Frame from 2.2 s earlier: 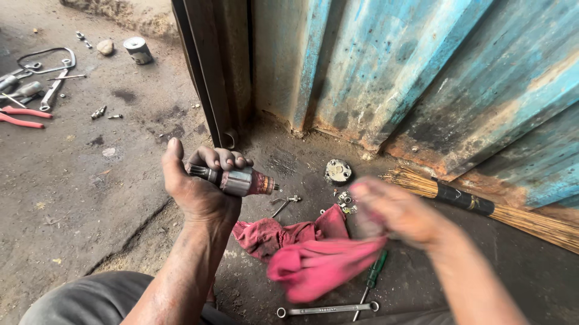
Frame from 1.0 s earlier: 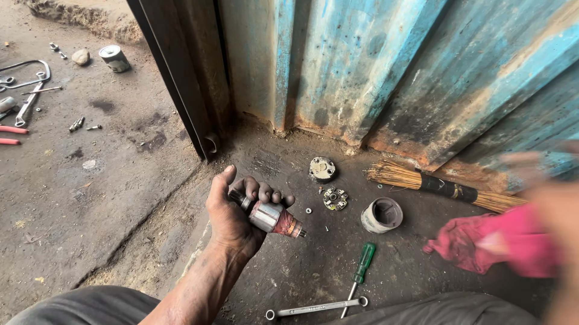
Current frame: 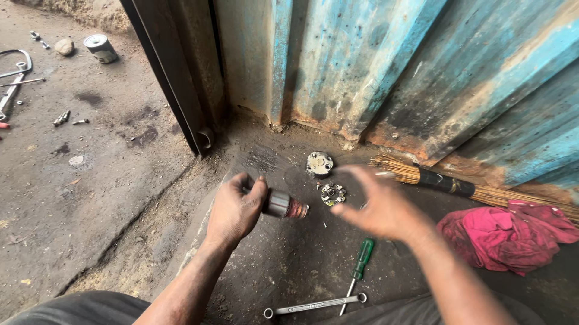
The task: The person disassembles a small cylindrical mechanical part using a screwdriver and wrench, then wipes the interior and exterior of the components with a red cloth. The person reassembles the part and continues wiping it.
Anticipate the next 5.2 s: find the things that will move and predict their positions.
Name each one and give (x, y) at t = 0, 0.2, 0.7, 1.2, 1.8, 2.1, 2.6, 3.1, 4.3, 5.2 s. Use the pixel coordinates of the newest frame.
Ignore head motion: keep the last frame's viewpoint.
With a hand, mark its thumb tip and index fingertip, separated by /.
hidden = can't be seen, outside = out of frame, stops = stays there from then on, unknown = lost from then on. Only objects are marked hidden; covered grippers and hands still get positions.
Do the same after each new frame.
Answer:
motor armature with copper windings: (279, 204) (284, 213) (281, 227) stops
cylindrical metal motor housing: (374, 208) (373, 208) (329, 187) (270, 173) (263, 178) (269, 163) (252, 169) (304, 207) (262, 186) (274, 193)
green-handled screwdriver: (358, 273) (358, 273) (358, 273) (362, 273) (385, 293) (377, 295) (353, 200) (350, 162) (313, 164) (358, 163)
left hand: (264, 181)/(263, 194) (271, 195)/(262, 205) (300, 192)/(290, 193) (255, 168)/(284, 170) (222, 157)/(269, 154) (248, 146)/(267, 146) (223, 151)/(256, 153) (280, 171)/(314, 178) (233, 149)/(262, 163) (236, 154)/(280, 164)
right hand: (336, 210)/(348, 171) (362, 224)/(385, 179) (351, 201)/(349, 168) (358, 276)/(350, 270) (382, 286)/(374, 273) (391, 293)/(381, 277) (359, 210)/(356, 202) (341, 169)/(339, 172) (370, 160)/(372, 168) (420, 146)/(396, 154)

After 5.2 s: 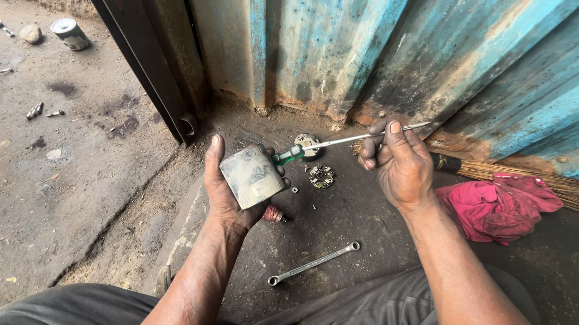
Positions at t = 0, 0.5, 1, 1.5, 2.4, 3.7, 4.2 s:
cylindrical metal motor housing: (251, 176) (272, 184) (259, 179) (234, 163) (329, 170) (336, 184) (330, 184)
green-handled screwdriver: (337, 142) (335, 156) (315, 153) (397, 164) (425, 219) (382, 243) (382, 253)
left hand: (211, 139)/(260, 148) (237, 145)/(275, 157) (220, 137)/(263, 150) (187, 142)/(226, 141) (290, 158)/(330, 154) (309, 162)/(343, 173) (308, 159)/(337, 169)
right hand: (400, 122)/(377, 131) (371, 138)/(352, 150) (328, 162)/(346, 139) (339, 163)/(329, 168) (365, 197)/(366, 190) (349, 220)/(346, 208) (347, 219)/(344, 210)

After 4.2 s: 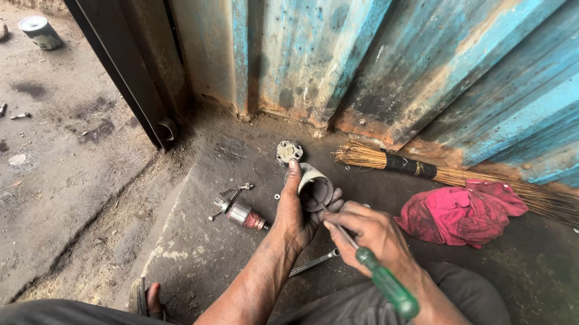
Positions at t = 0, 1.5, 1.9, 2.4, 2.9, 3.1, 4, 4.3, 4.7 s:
cylindrical metal motor housing: (313, 188) (310, 178) (311, 179) (316, 178) (326, 184) (329, 191) (326, 190) (323, 186) (282, 163)
green-handled screwdriver: (364, 255) (375, 224) (356, 240) (344, 240) (341, 240) (354, 228) (340, 233) (354, 231) (322, 226)
left hand: (292, 162)/(320, 173) (288, 156)/(316, 166) (287, 158)/(315, 165) (300, 157)/(320, 165) (311, 164)/(333, 179) (311, 167)/(336, 183) (314, 171)/(337, 189) (307, 169)/(331, 181) (255, 148)/(286, 149)
right hand: (330, 223)/(327, 213) (336, 204)/(339, 203) (334, 208)/(336, 205) (327, 217)/(329, 206) (331, 220)/(331, 210) (334, 213)/(338, 206) (333, 224)/(330, 212) (332, 217)/(332, 205) (347, 257)/(346, 234)

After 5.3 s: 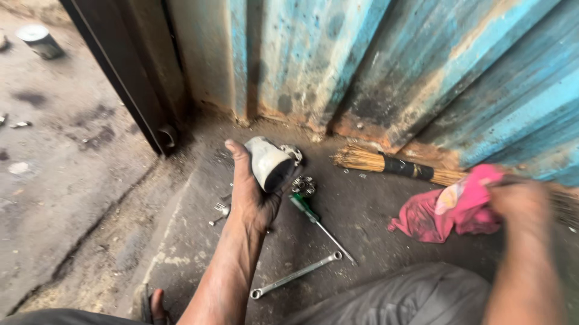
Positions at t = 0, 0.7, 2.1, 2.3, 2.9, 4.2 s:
red cloth: (451, 208) (297, 195) (304, 208) (301, 221) (303, 217) (299, 229)
cylindrical metal motor housing: (270, 163) (286, 187) (236, 147) (295, 178) (297, 180) (281, 186)
left hand: (228, 142)/(267, 141) (255, 154)/(298, 167) (208, 128)/(241, 140) (295, 170)/(283, 154) (286, 158)/(280, 157) (264, 148)/(289, 165)
right hand: (483, 184)/(501, 183) (305, 185)/(311, 168) (324, 181)/(309, 180) (300, 182)/(291, 170) (320, 180)/(315, 162) (311, 178)/(310, 167)

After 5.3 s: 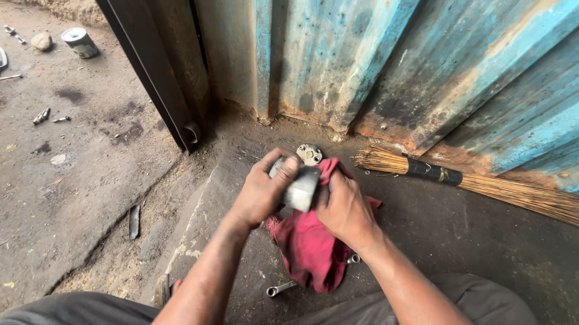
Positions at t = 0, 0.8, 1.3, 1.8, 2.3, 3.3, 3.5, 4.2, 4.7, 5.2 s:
red cloth: (315, 237) (304, 238) (313, 234) (346, 226) (343, 222) (303, 220) (303, 229) (340, 220) (311, 218) (315, 228)
cylindrical metal motor housing: (299, 185) (295, 184) (270, 170) (263, 158) (274, 167) (279, 169) (281, 171) (324, 241) (289, 172) (301, 184)
left hand: (295, 159)/(299, 159) (291, 158)/(297, 161) (254, 143)/(268, 147) (229, 129)/(256, 136) (244, 137)/(269, 143) (248, 137)/(278, 143) (261, 142)/(275, 143) (324, 214)/(333, 198) (264, 148)/(290, 153) (285, 156)/(299, 165)
right hand: (320, 189)/(318, 180) (310, 224)/(307, 214) (364, 215)/(349, 210) (404, 221)/(427, 233) (396, 188)/(380, 180) (303, 204)/(299, 186) (295, 199)/(295, 191) (333, 179)/(337, 177) (339, 174)/(324, 150) (321, 186)/(316, 185)

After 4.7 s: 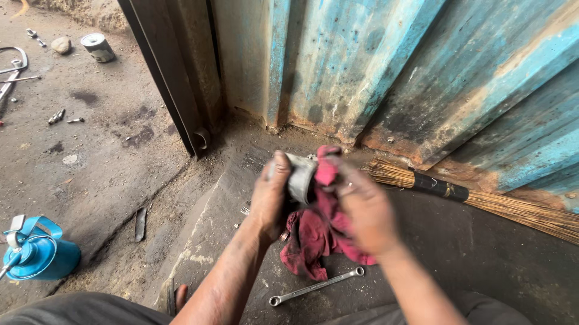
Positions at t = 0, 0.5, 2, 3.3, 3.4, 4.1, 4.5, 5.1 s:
red cloth: (321, 226) (322, 236) (324, 243) (316, 245) (317, 240) (318, 236) (313, 237) (312, 242)
cylindrical metal motor housing: (299, 179) (311, 191) (307, 209) (290, 184) (289, 184) (294, 184) (309, 180) (292, 182)
left hand: (277, 154)/(301, 161) (298, 163)/(310, 173) (302, 160)/(312, 209) (272, 152)/(294, 170) (267, 150)/(292, 165) (295, 171)/(298, 164) (313, 195)/(310, 162) (272, 154)/(295, 159)
right hand: (350, 183)/(336, 159) (330, 194)/(325, 193) (327, 195)/(319, 182) (320, 224)/(307, 206) (335, 225)/(315, 202) (313, 233)/(301, 220) (335, 205)/(327, 208) (314, 223)/(318, 225)

